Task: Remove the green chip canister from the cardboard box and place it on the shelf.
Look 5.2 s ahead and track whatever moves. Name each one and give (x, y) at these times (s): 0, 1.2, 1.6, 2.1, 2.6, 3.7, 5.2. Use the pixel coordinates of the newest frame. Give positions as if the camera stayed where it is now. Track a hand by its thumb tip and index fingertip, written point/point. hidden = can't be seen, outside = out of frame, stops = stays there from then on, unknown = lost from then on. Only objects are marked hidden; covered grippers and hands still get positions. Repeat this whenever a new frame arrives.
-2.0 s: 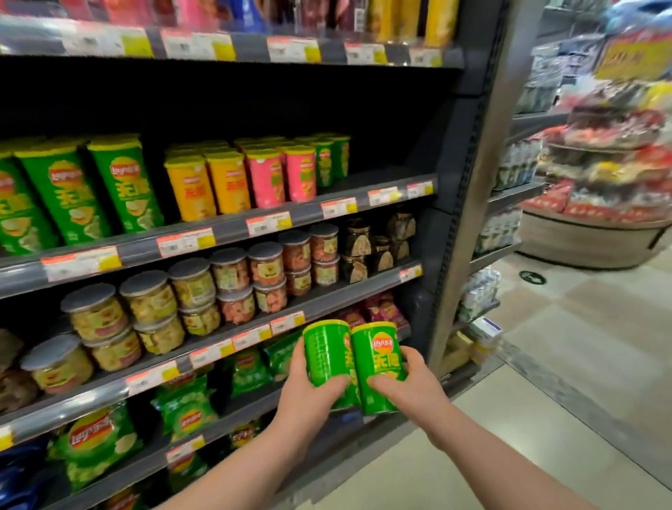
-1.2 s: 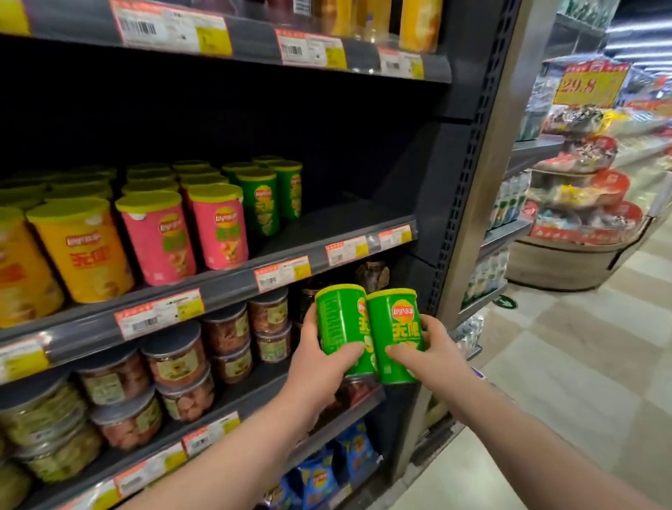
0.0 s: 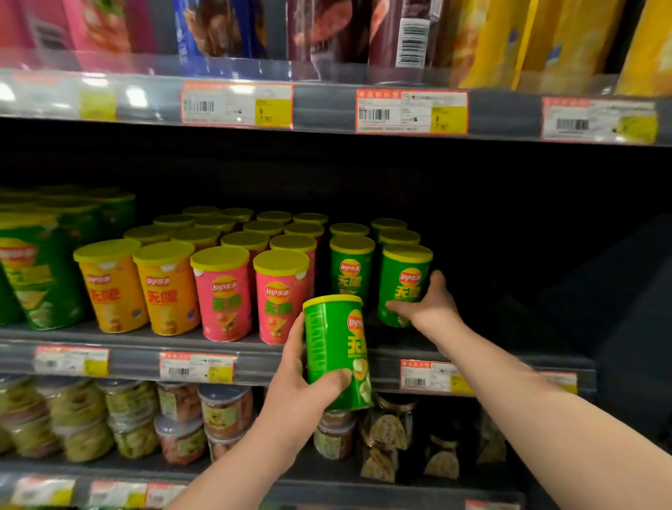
green chip canister: (337, 352) (371, 303) (359, 301) (356, 302) (360, 302) (341, 331) hidden
left hand: (349, 376)/(314, 307) (382, 327)/(340, 268) (351, 387)/(345, 372) (349, 389)/(336, 383) (356, 401)/(339, 379) outside outside
right hand: (386, 303)/(417, 278) (365, 310)/(368, 285) (343, 320)/(376, 278) (346, 330)/(368, 291) (349, 328)/(367, 295) outside outside

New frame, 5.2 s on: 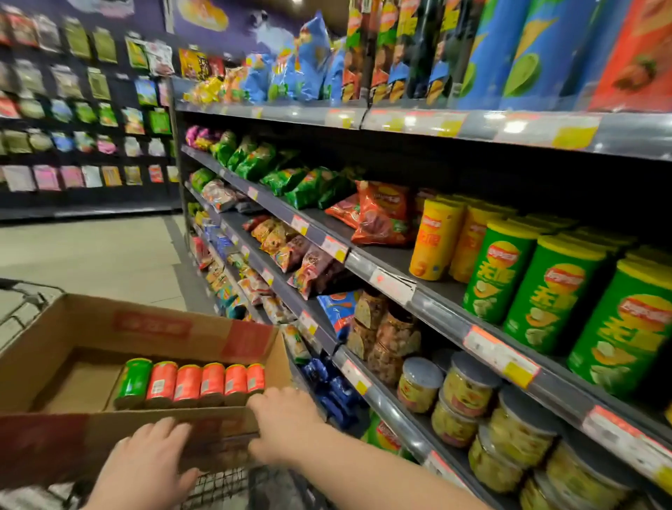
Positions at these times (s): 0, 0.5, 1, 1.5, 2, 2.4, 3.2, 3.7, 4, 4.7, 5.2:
green chip canister: (133, 383) (133, 383) (133, 383) (133, 383) (133, 383) (135, 380) (125, 397) (135, 368) (143, 346) (177, 330) (256, 407)
orange chip canister: (162, 384) (162, 384) (162, 384) (162, 384) (162, 384) (161, 383) (153, 392) (164, 368) (173, 348) (207, 337) (278, 436)
left hand: (218, 457)/(212, 403) (121, 390)/(127, 361) (100, 390)/(107, 366) (107, 369)/(109, 355) (128, 380)/(124, 369) (139, 382)/(124, 383) (139, 394)/(114, 398) (147, 364)/(129, 364) (154, 343)/(141, 341) (187, 327)/(184, 319) (266, 407)/(265, 385)
right hand: (255, 435)/(259, 401) (168, 385)/(182, 360) (155, 381)/(167, 358) (158, 362)/(166, 351) (166, 378)/(172, 372) (155, 382)/(172, 375) (143, 392)/(168, 377) (152, 367)/(181, 353) (161, 347)/(193, 332) (190, 335)/(234, 320) (250, 423)/(326, 406)

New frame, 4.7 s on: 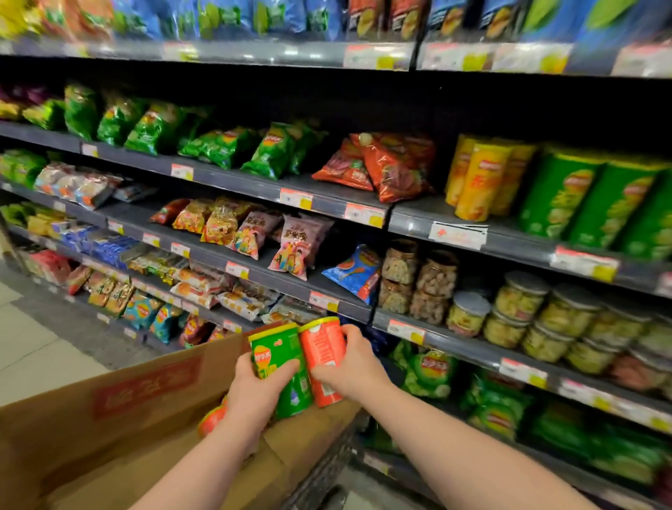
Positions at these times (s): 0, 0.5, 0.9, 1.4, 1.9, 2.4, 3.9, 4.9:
green chip canister: (280, 370) (469, 397) outside outside outside outside outside outside
orange chip canister: (324, 361) (538, 408) outside outside outside outside outside outside
left hand: (300, 361)/(271, 354) (495, 392)/(454, 375) outside outside outside outside outside outside
right hand: (311, 368)/(335, 329) (526, 412)/(546, 362) outside outside outside outside outside outside

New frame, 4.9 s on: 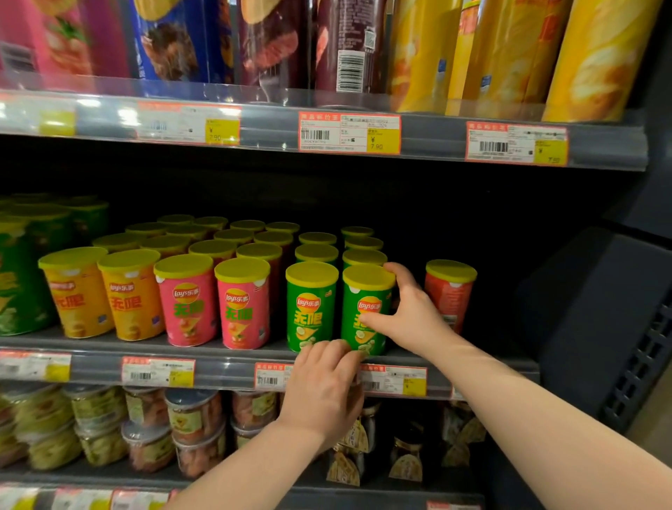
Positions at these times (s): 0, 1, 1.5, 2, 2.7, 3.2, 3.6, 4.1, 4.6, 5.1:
orange chip canister: (448, 298) (427, 294) (420, 288) (416, 279) (410, 275) (411, 277) (411, 277) (411, 277) hidden hidden
left hand: (362, 385)/(361, 354) (359, 398)/(362, 355) (363, 387)/(360, 354) (363, 385)/(361, 354) (360, 392)/(359, 354) (352, 397)/(357, 353) (359, 428)/(354, 365) outside/(189, 493) outside unknown
right hand: (359, 313)/(380, 260) (417, 307)/(438, 276) (407, 309)/(431, 278) (398, 298)/(424, 270) (402, 297)/(415, 274) (405, 306)/(421, 282) (414, 330)/(415, 309) (255, 491)/(267, 449) outside outside

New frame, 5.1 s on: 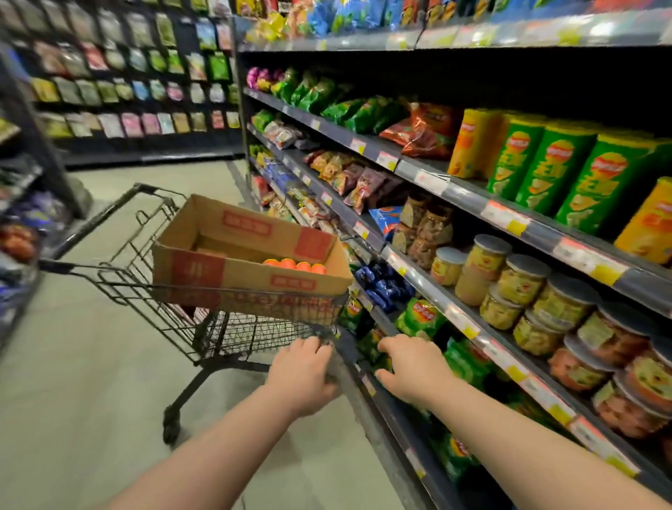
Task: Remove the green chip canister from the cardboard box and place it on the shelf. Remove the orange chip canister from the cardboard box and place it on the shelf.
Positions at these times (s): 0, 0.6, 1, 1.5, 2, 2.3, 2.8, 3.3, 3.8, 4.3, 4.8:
orange chip canister: (271, 265) (271, 265) (271, 265) (271, 265) (271, 265) (271, 265) (271, 265) (270, 269) (264, 277) (268, 259) (269, 237)
orange chip canister: (288, 265) (288, 265) (288, 265) (288, 265) (288, 265) (288, 265) (288, 265) (286, 272) (281, 281) (285, 271) (290, 248)
left hand: (336, 380)/(327, 348) (327, 318)/(317, 301) (311, 304)/(302, 293) (275, 266)/(272, 255) (258, 257)/(256, 248) (251, 255)/(247, 249) (263, 264)/(258, 260) (273, 271)/(263, 273) (272, 279)/(260, 281) (278, 256)/(265, 267) (275, 234)/(271, 240)
right hand: (373, 366)/(377, 345) (357, 304)/(359, 294) (342, 291)/(342, 283) (303, 261)/(309, 257) (287, 257)/(292, 253) (283, 254)/(287, 252) (288, 261)/(291, 261) (283, 270)/(293, 271) (275, 276)/(288, 279) (277, 264)/(291, 271) (282, 241)/(301, 245)

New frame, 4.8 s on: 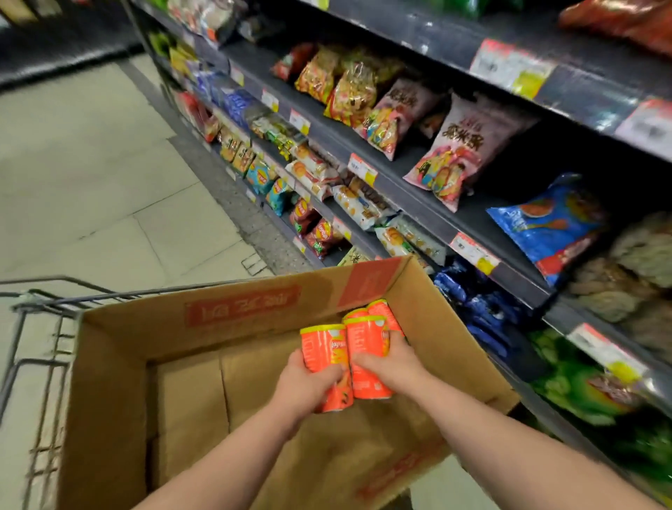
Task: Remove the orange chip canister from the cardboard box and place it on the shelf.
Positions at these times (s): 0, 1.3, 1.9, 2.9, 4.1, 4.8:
orange chip canister: (327, 367) outside hidden hidden hidden hidden

